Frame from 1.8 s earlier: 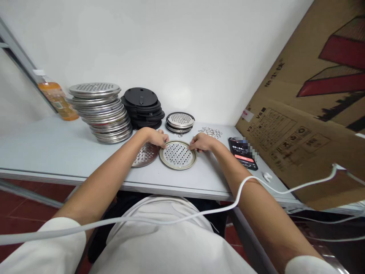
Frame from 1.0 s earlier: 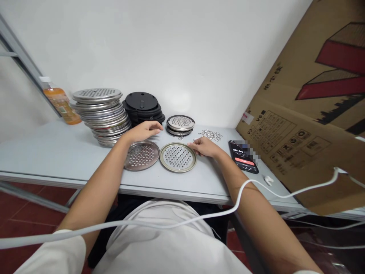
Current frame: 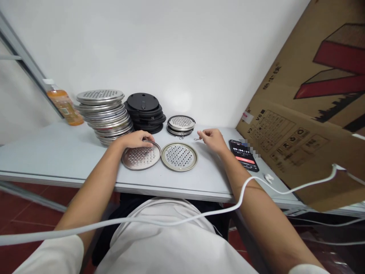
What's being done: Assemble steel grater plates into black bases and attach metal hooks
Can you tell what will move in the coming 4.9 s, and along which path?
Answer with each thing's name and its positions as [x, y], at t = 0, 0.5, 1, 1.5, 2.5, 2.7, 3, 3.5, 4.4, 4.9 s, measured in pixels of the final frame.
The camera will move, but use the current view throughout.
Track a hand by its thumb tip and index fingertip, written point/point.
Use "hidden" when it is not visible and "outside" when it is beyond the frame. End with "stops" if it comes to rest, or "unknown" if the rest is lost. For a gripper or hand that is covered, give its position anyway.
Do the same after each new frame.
silver perforated steel plate: [141, 155] [147, 151] [156, 138] [190, 119] [187, 123] [187, 126] [183, 138] [181, 146] [181, 154] [180, 154]
left hand: [154, 147]/[155, 143] [154, 139]/[154, 137] [156, 125]/[155, 123] [172, 107]/[175, 107] [170, 111]/[176, 120] [168, 119]/[175, 124] [177, 153]/[178, 129] [171, 166]/[173, 129] [169, 172]/[175, 136] [170, 172]/[175, 137]
right hand: [197, 131]/[202, 141] [194, 135]/[198, 143] [190, 135]/[194, 141] [208, 118]/[185, 125] [204, 120]/[195, 126] [202, 125]/[195, 128] [195, 147]/[193, 136] [192, 166]/[191, 140] [190, 172]/[187, 150] [190, 173]/[187, 151]

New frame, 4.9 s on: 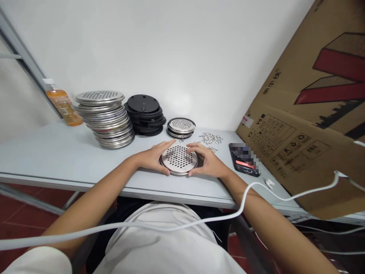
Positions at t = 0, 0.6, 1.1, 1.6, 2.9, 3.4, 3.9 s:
silver perforated steel plate: [180, 158] [179, 158] [179, 160] [179, 159] [169, 154] stops
round black plastic base: [143, 104] [143, 104] [143, 104] [143, 104] [143, 104] [139, 103] [144, 91]
left hand: [168, 176]/[175, 139] [169, 175]/[175, 141] [170, 176]/[177, 147] [173, 166]/[178, 148] [179, 164]/[180, 152] unknown
right hand: [189, 177]/[186, 154] [189, 177]/[185, 152] [188, 178]/[184, 154] [188, 177]/[184, 156] [128, 112]/[148, 91] [131, 112]/[146, 94] [138, 93]/[154, 78]

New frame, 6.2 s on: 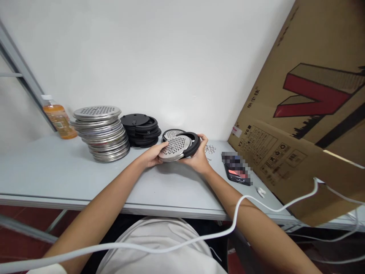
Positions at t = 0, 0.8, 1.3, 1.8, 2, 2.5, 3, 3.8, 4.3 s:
silver perforated steel plate: [175, 148] [174, 149] [171, 144] [177, 139] [177, 139] [176, 141] [175, 142] [179, 149] [178, 143]
round black plastic base: [186, 145] [178, 149] [175, 145] [180, 140] [180, 140] [178, 142] [178, 143] [182, 148] [180, 144]
left hand: [169, 143]/[169, 149] [169, 140]/[169, 144] [165, 135]/[163, 138] [170, 139]/[171, 137] [168, 138]/[170, 135] [166, 136]/[167, 138] [166, 138]/[165, 132] [170, 142]/[171, 141] [170, 141]/[165, 141]
right hand: [178, 160]/[196, 137] [176, 168]/[190, 140] [182, 147]/[185, 136] [187, 144]/[187, 138] [188, 142]/[186, 140] [190, 139]/[185, 144] [190, 140]/[186, 145] [194, 139]/[193, 148] [192, 141]/[190, 144]

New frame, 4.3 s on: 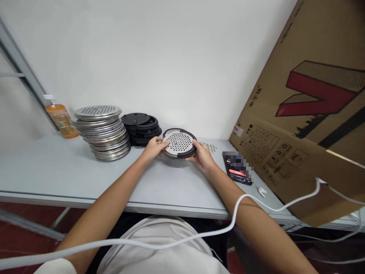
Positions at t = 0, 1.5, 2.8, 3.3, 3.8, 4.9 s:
silver perforated steel plate: [179, 142] [188, 142] [191, 145] [196, 147] [195, 144] [194, 151]
round black plastic base: [181, 144] [195, 142] [199, 145] hidden hidden [198, 150]
left hand: [170, 140]/[165, 140] [177, 152]/[184, 147] [179, 156]/[185, 149] [174, 154]/[182, 144] [175, 151]/[186, 145] [182, 164]/[192, 158]
right hand: [193, 140]/[191, 143] [206, 136]/[203, 139] [209, 137]/[207, 141] unknown

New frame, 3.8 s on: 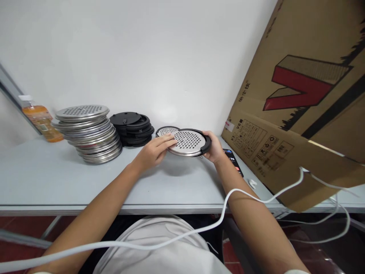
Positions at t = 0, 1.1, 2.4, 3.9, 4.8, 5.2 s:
silver perforated steel plate: [186, 142] [186, 148] [167, 135] hidden [142, 161] [141, 162]
round black plastic base: hidden [190, 148] [167, 139] [148, 163] [139, 162] [139, 163]
left hand: [167, 150]/[178, 143] [175, 162]/[184, 156] [160, 137]/[158, 135] [147, 169]/[161, 163] [153, 166]/[160, 161] [166, 146]/[170, 148]

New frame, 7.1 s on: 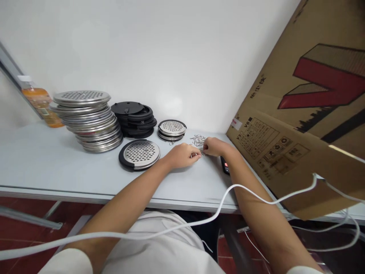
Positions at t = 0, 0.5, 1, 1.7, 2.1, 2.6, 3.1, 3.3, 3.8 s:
left hand: [198, 156]/[200, 159] [195, 156]/[196, 158] [195, 159]/[197, 162] [195, 155]/[197, 156] [196, 152]/[197, 150] [201, 161]/[203, 159] [197, 156]/[196, 148] [199, 155]/[199, 151] [200, 151]/[198, 142]

